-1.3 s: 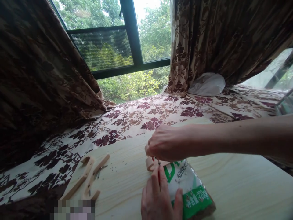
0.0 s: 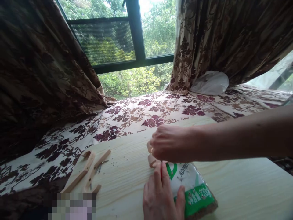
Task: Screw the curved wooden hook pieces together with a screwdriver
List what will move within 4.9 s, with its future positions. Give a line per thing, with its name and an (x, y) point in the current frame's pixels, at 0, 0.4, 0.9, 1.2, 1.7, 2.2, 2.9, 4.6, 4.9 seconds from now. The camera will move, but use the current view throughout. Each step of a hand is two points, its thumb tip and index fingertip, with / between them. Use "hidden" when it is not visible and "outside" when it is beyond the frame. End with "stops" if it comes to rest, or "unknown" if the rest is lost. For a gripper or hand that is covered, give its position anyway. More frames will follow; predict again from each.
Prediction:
black-handled screwdriver: hidden (162, 156) (162, 157) (162, 157) hidden hidden (181, 138) hidden (209, 156)
curved wooden hook: (83, 172) (83, 172) (83, 172) (83, 172) (83, 172) (83, 172) (83, 172) (65, 172) (118, 197)
left hand: (173, 183)/(164, 165) (174, 182)/(164, 164) (173, 183)/(165, 168) (174, 183)/(165, 164) (173, 183)/(164, 166) (174, 184)/(165, 166) (163, 184)/(154, 171) (73, 169)/(71, 165) (116, 206)/(119, 204)
right hand: (160, 150)/(164, 156) (164, 151)/(169, 153) (159, 156)/(164, 163) (163, 152)/(165, 150) (156, 156)/(160, 161) (161, 156)/(164, 164) (181, 142)/(181, 142) unknown

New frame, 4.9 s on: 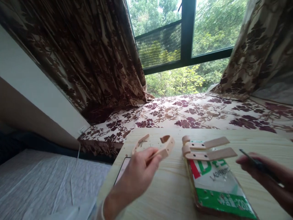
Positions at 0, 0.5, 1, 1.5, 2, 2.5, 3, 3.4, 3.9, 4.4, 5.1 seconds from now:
black-handled screwdriver: (255, 163) (232, 186) (250, 181) (272, 161) (254, 166) (259, 173) (272, 185) (262, 174) (254, 166) (264, 180) (251, 167)
curved wooden hook: (162, 153) (224, 174) (230, 178) (217, 167) (212, 162) (210, 162) (214, 174) (212, 164) (208, 160) (213, 171) (210, 162)
left hand: (161, 155)/(161, 158) (232, 194)/(236, 183) (210, 184)/(208, 171) (194, 174)/(198, 161) (189, 169)/(190, 160) (189, 168)/(188, 162) unknown
right hand: (242, 167)/(237, 161) (230, 188)/(215, 170) (233, 175)/(226, 172) (250, 158)/(237, 153) (234, 162)/(233, 167) (232, 164)/(229, 167) (239, 171)/(236, 178) (235, 165)/(232, 169) (228, 159)/(226, 164) (234, 170)/(233, 177) (227, 162)/(225, 167)

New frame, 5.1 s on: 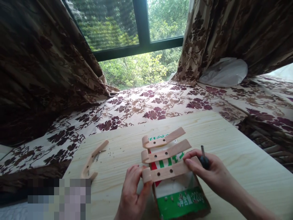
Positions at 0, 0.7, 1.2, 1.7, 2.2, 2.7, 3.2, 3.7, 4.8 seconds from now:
black-handled screwdriver: (204, 159) (200, 156) (202, 159) (204, 159) (205, 160) (197, 155) (197, 154) (196, 154) (192, 152)
curved wooden hook: (170, 171) (169, 171) (168, 171) (169, 171) (169, 171) (168, 170) (169, 171) (168, 171) (177, 166)

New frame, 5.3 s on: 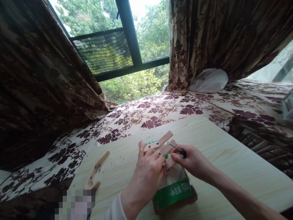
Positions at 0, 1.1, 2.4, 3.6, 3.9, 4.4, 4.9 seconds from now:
black-handled screwdriver: (179, 150) (179, 150) (179, 151) (179, 151) (180, 151) (180, 152) (191, 161)
left hand: (163, 165)/(166, 168) (158, 167)/(160, 173) (161, 164)/(165, 170) (165, 164)/(167, 170) (163, 163)/(166, 170) stops
right hand: (173, 154)/(176, 161) (173, 154)/(176, 160) (173, 155)/(175, 161) (174, 155)/(178, 161) (173, 155)/(177, 162) (173, 155)/(176, 161) (195, 166)/(188, 167)

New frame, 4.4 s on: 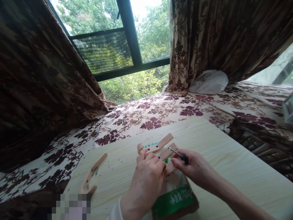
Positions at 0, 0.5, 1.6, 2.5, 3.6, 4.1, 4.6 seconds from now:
black-handled screwdriver: (180, 156) (192, 166) hidden (164, 163) (165, 161) (164, 158) (163, 159)
right hand: (173, 159)/(176, 165) (197, 172)/(190, 173) (172, 164)/(176, 169) (169, 157)/(171, 163) (171, 158)/(167, 161) (167, 158)/(170, 159) (166, 158)/(169, 158)

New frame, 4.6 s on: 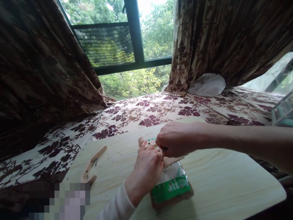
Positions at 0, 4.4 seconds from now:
black-handled screwdriver: (164, 151) (158, 158)
small metal screw: (164, 166) (158, 160)
right hand: (167, 150)/(169, 150) (164, 157)/(169, 160)

